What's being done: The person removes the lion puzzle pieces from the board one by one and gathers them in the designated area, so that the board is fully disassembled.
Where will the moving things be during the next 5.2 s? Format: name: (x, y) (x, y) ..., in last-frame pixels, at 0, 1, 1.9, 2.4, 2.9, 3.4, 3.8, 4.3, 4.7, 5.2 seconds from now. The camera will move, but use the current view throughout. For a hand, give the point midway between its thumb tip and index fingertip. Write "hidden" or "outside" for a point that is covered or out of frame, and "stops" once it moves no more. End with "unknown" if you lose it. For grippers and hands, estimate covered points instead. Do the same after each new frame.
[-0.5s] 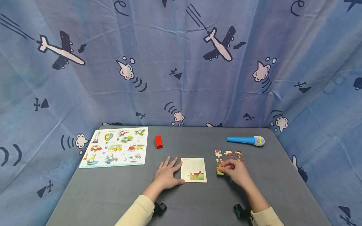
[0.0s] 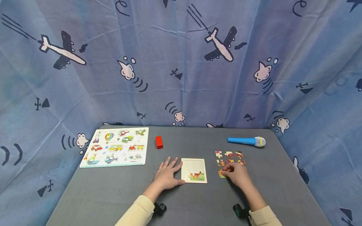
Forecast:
yellow and green puzzle piece: (193, 177) (193, 177) (192, 177) (192, 176) (204, 169) (229, 170) (234, 173) stops
right hand: (229, 171) (217, 164) (198, 176) (199, 174) (212, 167) (236, 167) (241, 169) (235, 167) (213, 170) (205, 175)

